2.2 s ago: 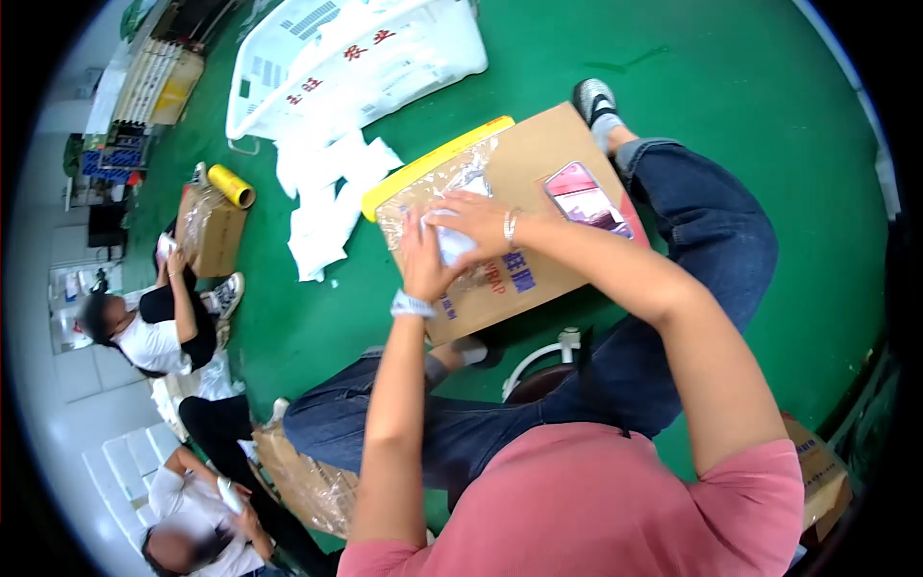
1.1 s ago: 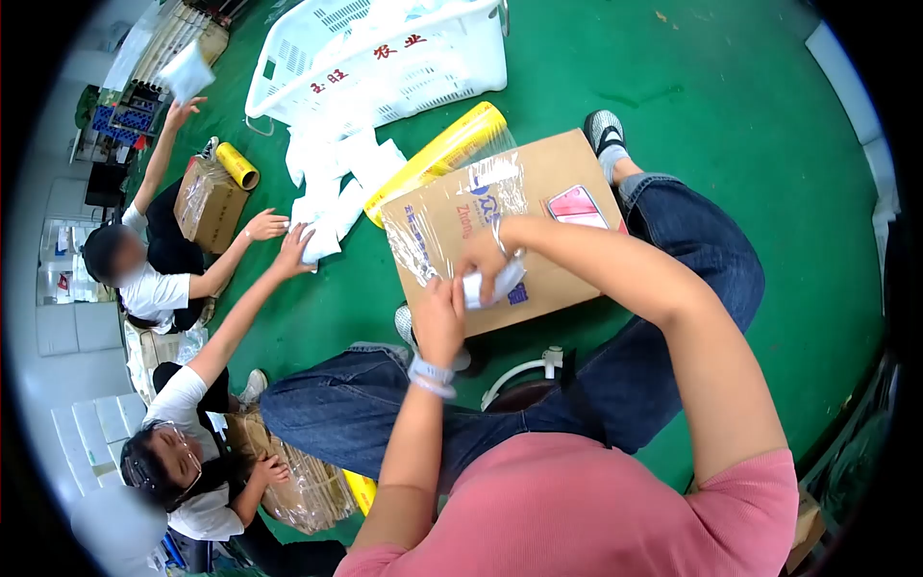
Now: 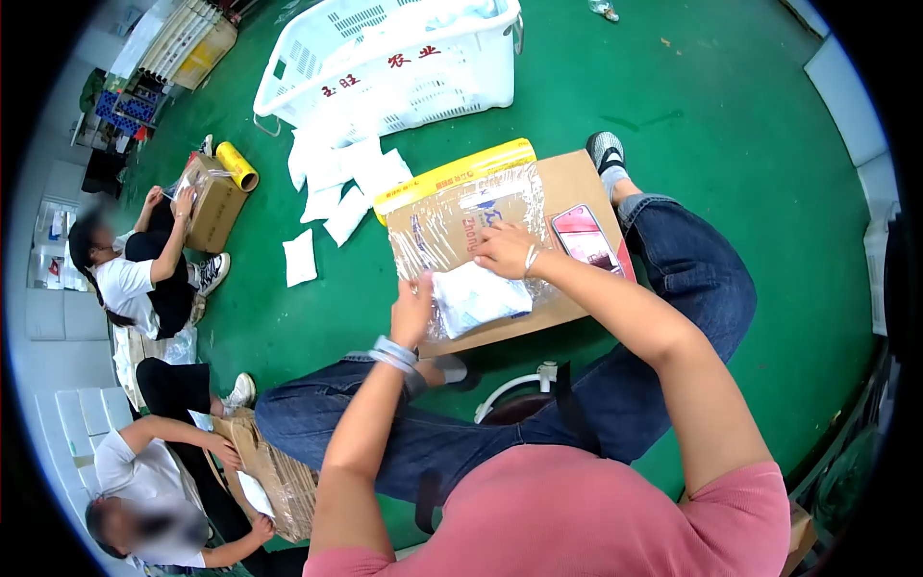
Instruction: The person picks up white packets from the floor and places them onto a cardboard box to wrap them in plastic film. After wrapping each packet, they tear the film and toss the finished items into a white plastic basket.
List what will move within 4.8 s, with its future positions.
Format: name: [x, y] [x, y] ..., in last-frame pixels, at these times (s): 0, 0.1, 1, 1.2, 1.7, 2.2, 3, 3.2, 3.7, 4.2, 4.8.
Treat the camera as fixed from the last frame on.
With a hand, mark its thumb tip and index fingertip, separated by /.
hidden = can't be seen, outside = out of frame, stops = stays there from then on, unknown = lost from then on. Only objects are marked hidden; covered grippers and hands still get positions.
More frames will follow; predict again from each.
white packet: [480, 297] [492, 293] [403, 436] [431, 418] [468, 361] [432, 205] hidden hidden hidden hidden hidden
white packet: [346, 215] [346, 215] [346, 215] [346, 215] [346, 215] [346, 215] [346, 215] [376, 254] [484, 207] [451, 234] [477, 347]
left hand: [439, 282]/[433, 287] [485, 309]/[454, 261] [367, 460]/[403, 435] [406, 424]/[447, 401] [422, 371]/[428, 343] [412, 227]/[391, 213] [368, 243]/[351, 208] [378, 280]/[359, 248] [472, 246]/[457, 183] [457, 288]/[437, 285] [465, 354]/[465, 355]
right hand: [479, 264]/[481, 260] [476, 255]/[479, 252] [493, 319]/[488, 292] [461, 412]/[458, 349] [498, 347]/[477, 318] [459, 179]/[433, 194] [539, 262]/[548, 260] [547, 283]/[567, 283] [562, 252]/[559, 259] [473, 257]/[444, 217] [498, 351]/[462, 323]

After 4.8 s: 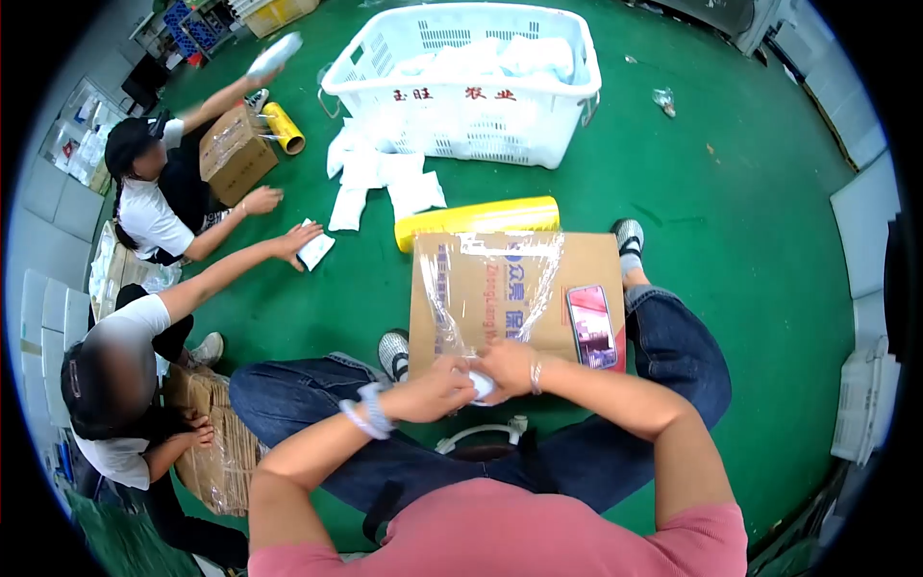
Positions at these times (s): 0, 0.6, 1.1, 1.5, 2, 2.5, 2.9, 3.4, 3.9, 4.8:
white packet: [480, 384] [467, 338] [484, 367] [510, 330] [444, 462] [434, 472] [460, 408] [440, 340] [510, 60] hidden
white packet: hidden hidden hidden [299, 317] [299, 317] [299, 317] [299, 317] [299, 317] [299, 317] [493, 225]
left hand: [466, 388]/[464, 388] [467, 299]/[460, 302] [479, 357]/[467, 357] [489, 356]/[502, 308] [407, 473]/[449, 449] [423, 435]/[436, 435] [440, 401]/[455, 382] [446, 376]/[435, 343] [268, 316]/[260, 324] [466, 269]/[467, 194]
right hand: [490, 393]/[464, 358] [495, 361]/[476, 304] [502, 370]/[504, 340] [504, 287]/[506, 288] [512, 300]/[512, 288] [452, 438]/[448, 403] [486, 391]/[489, 358] [522, 326]/[472, 302] [536, 67]/[516, 73] [547, 315]/[557, 323]

